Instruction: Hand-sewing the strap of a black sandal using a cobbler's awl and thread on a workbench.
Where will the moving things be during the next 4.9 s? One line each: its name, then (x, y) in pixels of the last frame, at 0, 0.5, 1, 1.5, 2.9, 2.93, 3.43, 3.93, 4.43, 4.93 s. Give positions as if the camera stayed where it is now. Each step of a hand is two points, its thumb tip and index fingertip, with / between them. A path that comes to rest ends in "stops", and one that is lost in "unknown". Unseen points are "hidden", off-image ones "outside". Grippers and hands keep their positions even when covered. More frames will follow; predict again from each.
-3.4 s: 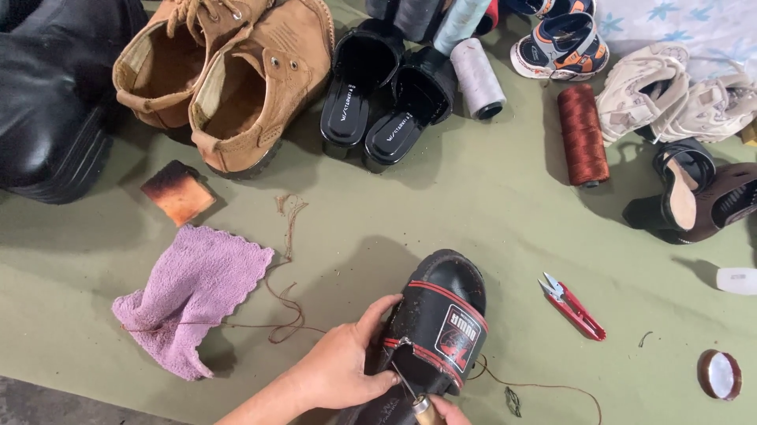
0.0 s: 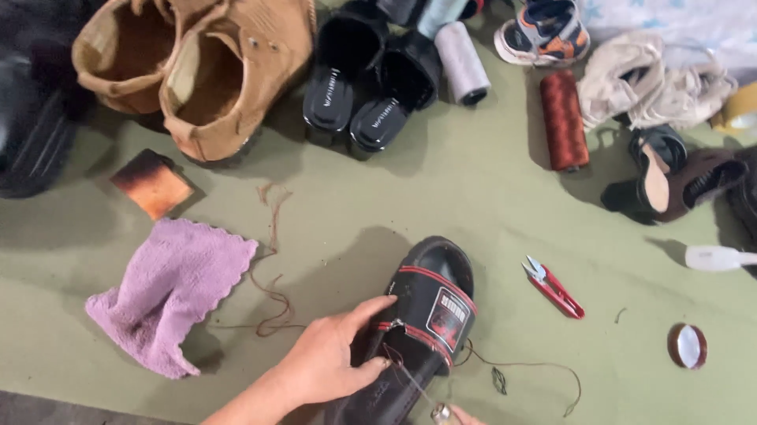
black slide sandal with red-trimmed strap: (416, 334) (409, 329) (411, 337) (413, 341) (400, 335) (403, 337) (399, 337) (399, 337) (399, 337) (404, 329)
wooden-handled awl: hidden hidden (423, 394) (413, 388) (508, 372) (508, 372) (493, 360) stops
long brown sewing thread: hidden (398, 377) (409, 374) outside outside outside (382, 414) (420, 410) (394, 406) (386, 330)
left hand: (381, 363)/(393, 298) (376, 361)/(373, 336) (393, 357)/(388, 349) (390, 364)/(389, 371) (388, 364)/(385, 371) (387, 363)/(384, 368) outside (153, 410)/(173, 401) (347, 338)/(355, 329) (340, 319)/(353, 322)

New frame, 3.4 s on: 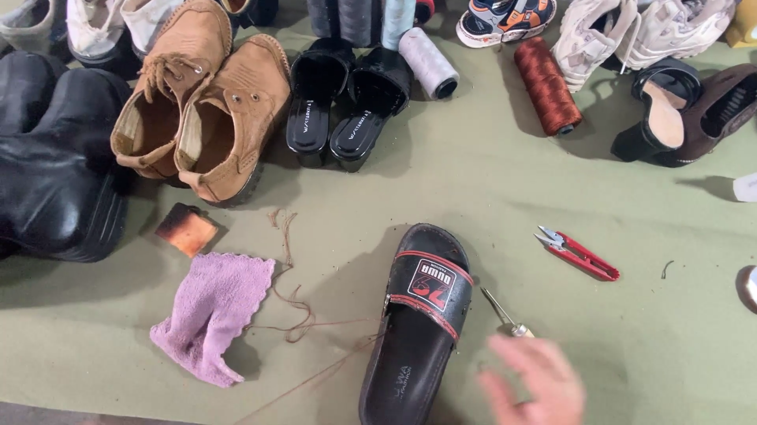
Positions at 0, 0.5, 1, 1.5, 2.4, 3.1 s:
long brown sewing thread: (337, 360) (366, 339) (372, 326) (383, 325) (384, 312) (362, 290)
left hand: outside (181, 394)/(190, 380) (359, 331)/(367, 322) (355, 317)/(368, 318) (377, 305)/(379, 313) (369, 289)/(361, 307)

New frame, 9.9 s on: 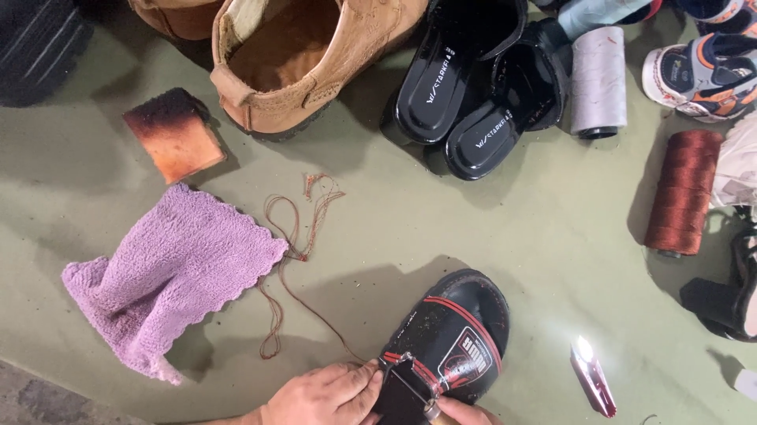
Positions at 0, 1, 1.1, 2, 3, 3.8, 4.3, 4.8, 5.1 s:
black slide sandal with red-trimmed strap: (432, 366) (406, 374) (406, 377) (407, 373) (409, 360) (415, 374) (420, 386) (423, 396) (425, 394)
wooden-handled awl: (432, 410) (425, 404) (424, 406) (425, 410) (426, 400) (415, 405) (414, 411) (410, 398) (410, 402)
long brown sewing thread: (355, 357) (350, 366) (354, 364) (373, 344) (344, 310) (345, 325) (344, 311) (351, 323) (354, 324)
left hand: (381, 414)/(379, 378) (351, 376)/(337, 405) (356, 372)/(326, 401) (377, 330)/(361, 343) (338, 312)/(338, 310) (389, 385)/(359, 371) (392, 392)/(359, 364) (390, 394)/(372, 367) (393, 391)/(368, 368)
right hand: (444, 418)/(431, 404) (434, 423)/(427, 394) outside/(427, 397) outside/(427, 397) (442, 419)/(431, 386) outside/(416, 390) outside/(418, 396) (407, 415)/(409, 385) (414, 418)/(409, 393)

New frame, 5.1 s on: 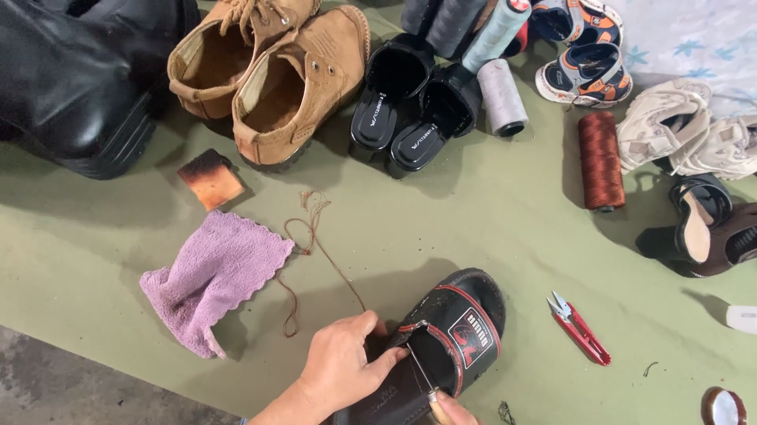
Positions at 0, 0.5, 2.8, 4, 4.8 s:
black slide sandal with red-trimmed strap: (428, 351) (427, 350) (423, 338) (417, 346) (401, 347)
wooden-handled awl: (435, 401) (438, 405) outside outside (417, 289)
long brown sewing thread: (361, 303) (360, 304) (399, 343) (414, 347) (342, 315)
left hand: (401, 351)/(378, 339) (401, 353)/(382, 346) (392, 356)/(379, 338) (377, 331)/(382, 338) (304, 242)/(298, 261)
right hand: (440, 413)/(433, 396) outside/(446, 394) outside/(457, 424) outside/(510, 420) (413, 314)/(410, 319)

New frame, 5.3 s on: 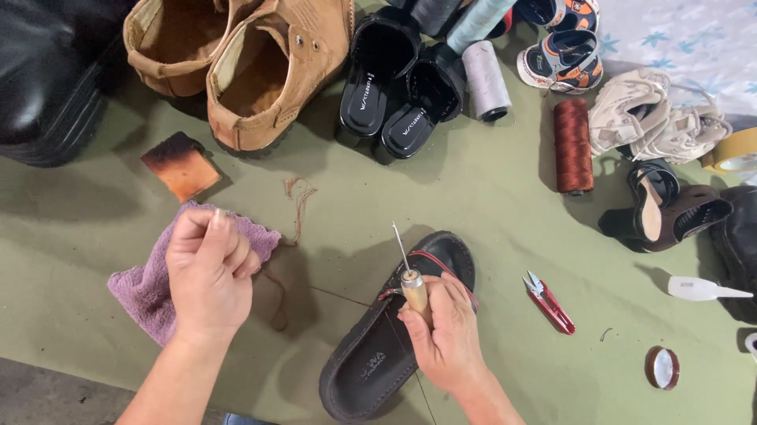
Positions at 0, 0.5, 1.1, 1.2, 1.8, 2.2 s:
long brown sewing thread: (337, 295) (351, 255) (385, 309) (384, 309) (371, 280) (345, 285)
left hand: (221, 215)/(220, 232) (345, 289)/(348, 277) (384, 310)/(371, 313) (382, 308)/(369, 314) (367, 280)/(357, 295) (338, 244)/(338, 253)
right hand: (410, 312)/(413, 307) (411, 307)/(404, 289) (410, 308)/(402, 291) stops

